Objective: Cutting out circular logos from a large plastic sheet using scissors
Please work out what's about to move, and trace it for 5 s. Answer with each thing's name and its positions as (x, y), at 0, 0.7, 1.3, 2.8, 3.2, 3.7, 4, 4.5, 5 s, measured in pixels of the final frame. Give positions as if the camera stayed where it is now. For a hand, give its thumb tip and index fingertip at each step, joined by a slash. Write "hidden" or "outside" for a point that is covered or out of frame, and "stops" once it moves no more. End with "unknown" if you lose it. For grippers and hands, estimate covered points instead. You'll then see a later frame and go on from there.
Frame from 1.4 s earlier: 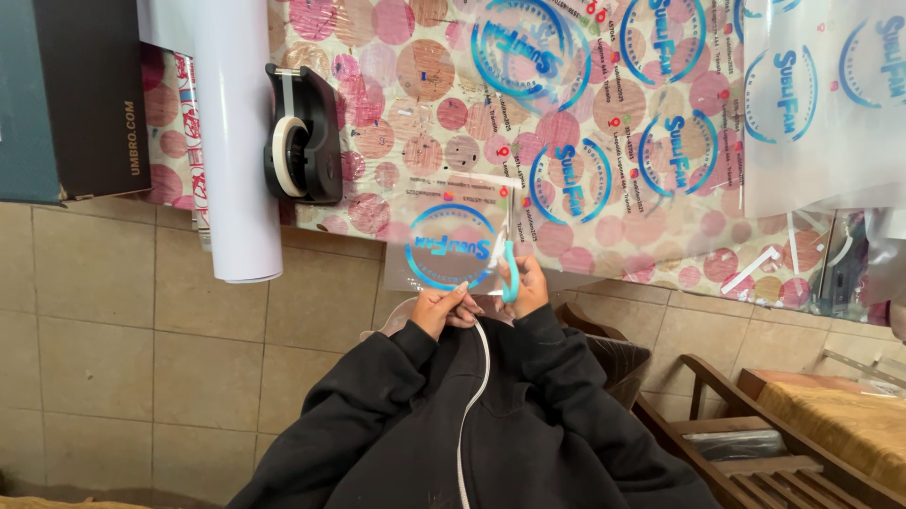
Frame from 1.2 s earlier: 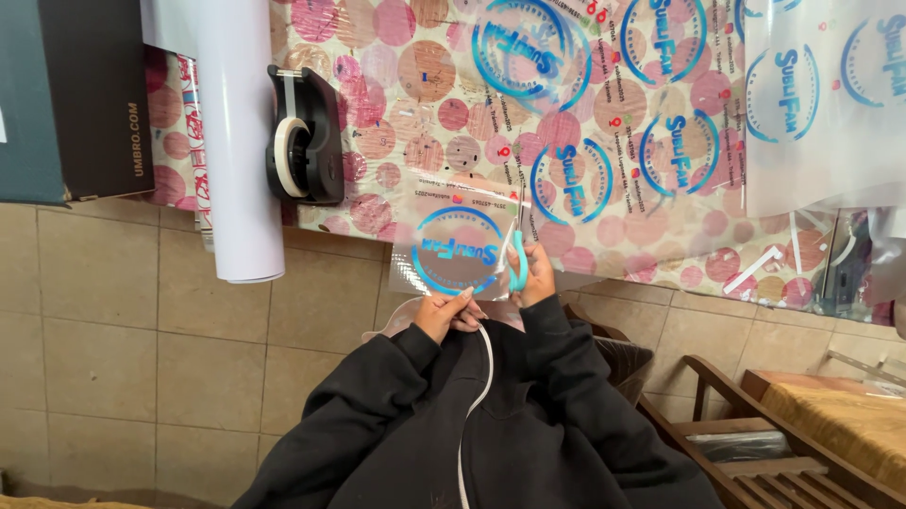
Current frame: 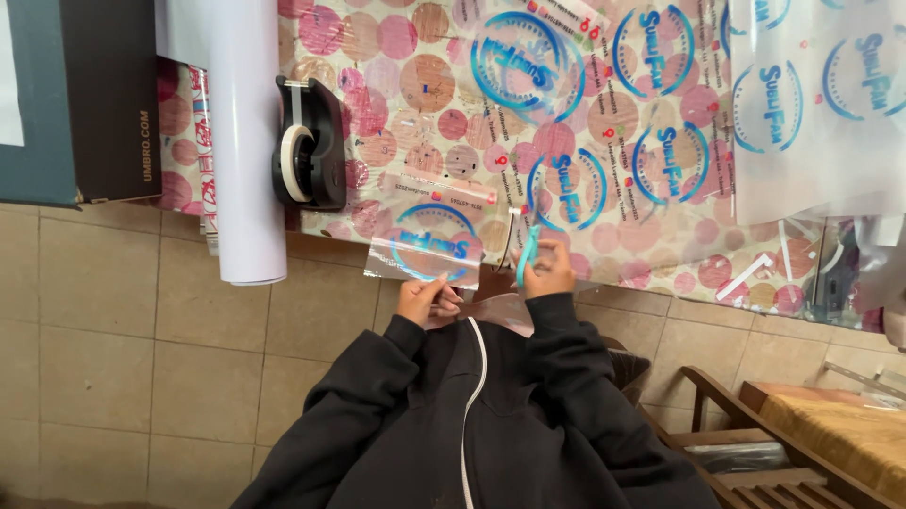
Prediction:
turquoise-handled scissors: (531, 243) (616, 242) outside (634, 197) stops
single cut-out blue logo transfer: (432, 238) (422, 210) (396, 235) hidden hidden hidden hidden hidden hidden
stack of cut-out blue logo transfers: (524, 64) (524, 64) (524, 64) (510, 69) (513, 69) (502, 72) (512, 80) (510, 116) (497, 155)
thin trimmed plastic strip: (508, 240) (568, 250) hidden hidden hidden hidden hidden hidden hidden
left hand: (447, 280)/(456, 297) (433, 244)/(424, 256) (390, 255)/(377, 253) (512, 128)/(471, 126) (465, 114)/(412, 118) (491, 113)/(440, 115) (483, 114)/(426, 118) (473, 133)/(454, 108) (460, 170)/(458, 168)
right hand: (505, 253)/(533, 245) (577, 252)/(607, 245) (836, 258)/(878, 266) (525, 64)/outside (539, 37)/(542, 22) (515, 60)/outside (534, 61)/(537, 48) (535, 112)/(536, 91) (550, 147)/(569, 137)

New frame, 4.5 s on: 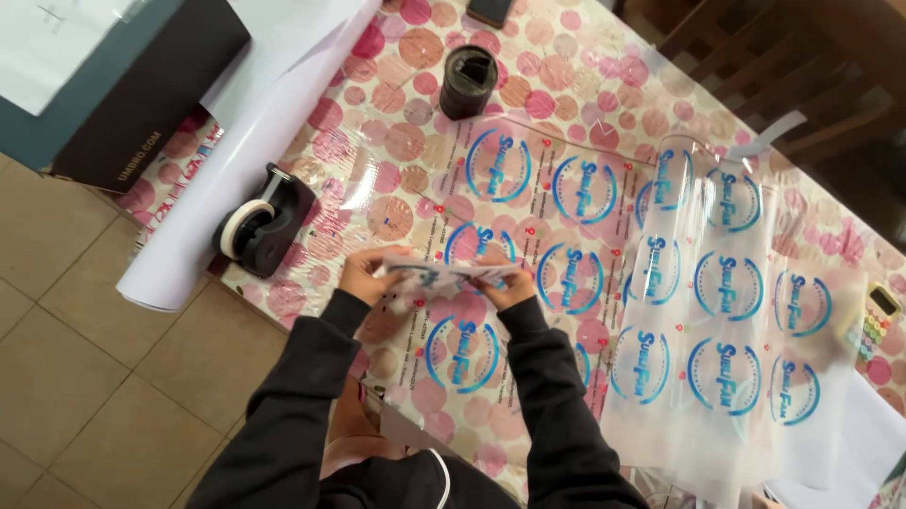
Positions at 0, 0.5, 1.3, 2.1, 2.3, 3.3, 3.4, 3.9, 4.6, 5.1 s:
stack of cut-out blue logo transfers: (442, 274) (422, 298) (370, 246) (259, 223) (152, 213) (133, 108) (130, 108) (44, 80) hidden hidden
dark shoebox with hinged lid: (106, 78) (106, 78) (44, 24) (177, 109) (177, 109) (177, 109) (177, 109) (177, 109) (177, 109) hidden
clear plastic offcut: (358, 181) hidden hidden hidden hidden hidden hidden hidden (366, 187) (397, 179)
left hand: (411, 272)/(405, 247) (385, 295)/(384, 293) outside (110, 296)/(149, 254) (72, 244)/(86, 233) (82, 112)/(59, 59) (92, 124)/(59, 57) outside (384, 232)/(357, 201) (413, 231)/(415, 219)
right hand: (471, 280)/(478, 264) (476, 311)/(494, 311) (383, 307)/(393, 313) (283, 325)/(299, 319) (184, 313)/(217, 300) (221, 327)/(264, 312) (223, 328)/(264, 314) (316, 346)/(337, 339) (481, 421)/(496, 412) (486, 445)/(503, 440)

